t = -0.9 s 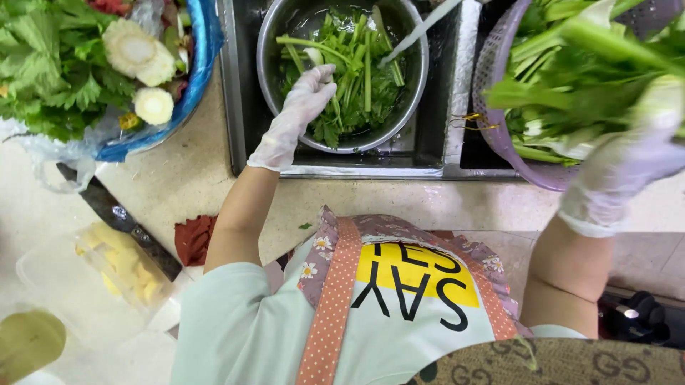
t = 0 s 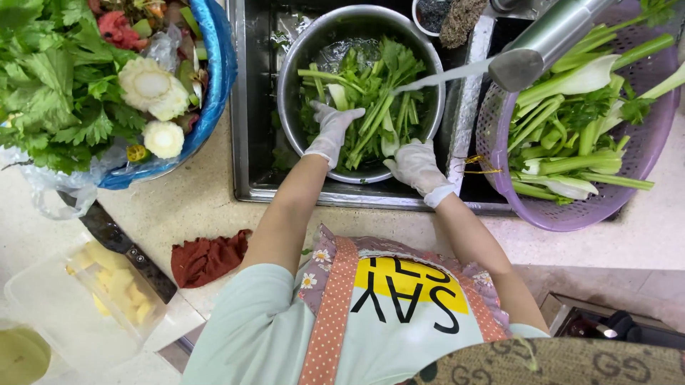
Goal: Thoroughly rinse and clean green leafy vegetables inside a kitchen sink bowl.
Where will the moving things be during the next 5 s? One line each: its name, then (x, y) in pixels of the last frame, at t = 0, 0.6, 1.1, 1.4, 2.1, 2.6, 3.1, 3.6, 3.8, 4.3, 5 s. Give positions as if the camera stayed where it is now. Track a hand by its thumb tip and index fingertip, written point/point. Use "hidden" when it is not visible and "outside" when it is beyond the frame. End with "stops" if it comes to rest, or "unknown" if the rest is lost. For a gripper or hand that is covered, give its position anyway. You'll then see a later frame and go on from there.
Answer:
bunch of leafy celery pieces: (383, 102) (432, 90) (432, 90) (432, 90) (432, 90) (432, 90) (432, 90) hidden hidden hidden hidden
bunch of celery stalks with white bases: (562, 107) (562, 107) (562, 107) (588, 76) (570, 74) outside outside (325, 87) (313, 116) stops
small yellow vegetable piece: hidden hidden (592, 84) (583, 49) hidden hidden hidden (384, 63) (403, 57) (384, 88) (354, 136)
round steel bowl: (361, 93) (364, 98) (336, 56) stops
left hand: (364, 116)/(312, 96) (369, 107)/(343, 55) (425, 105)/(433, 75) (544, 58)/outside (516, 73)/(496, 33) (651, 62)/outside (469, 83)/(470, 54) (322, 106)/(289, 67) (320, 101)/(277, 60) (392, 205)/(388, 175) (401, 213)/(407, 199)
right hand: (386, 165)/(403, 163) (393, 164)/(398, 151) (568, 86)/(578, 79) (580, 40)/(574, 49) (508, 110)/(574, 69) (625, 58)/(683, 25) (562, 103)/(544, 52) (361, 85)/(380, 59) (390, 67)/(393, 50) (331, 154)/(336, 127) (357, 138)/(347, 127)

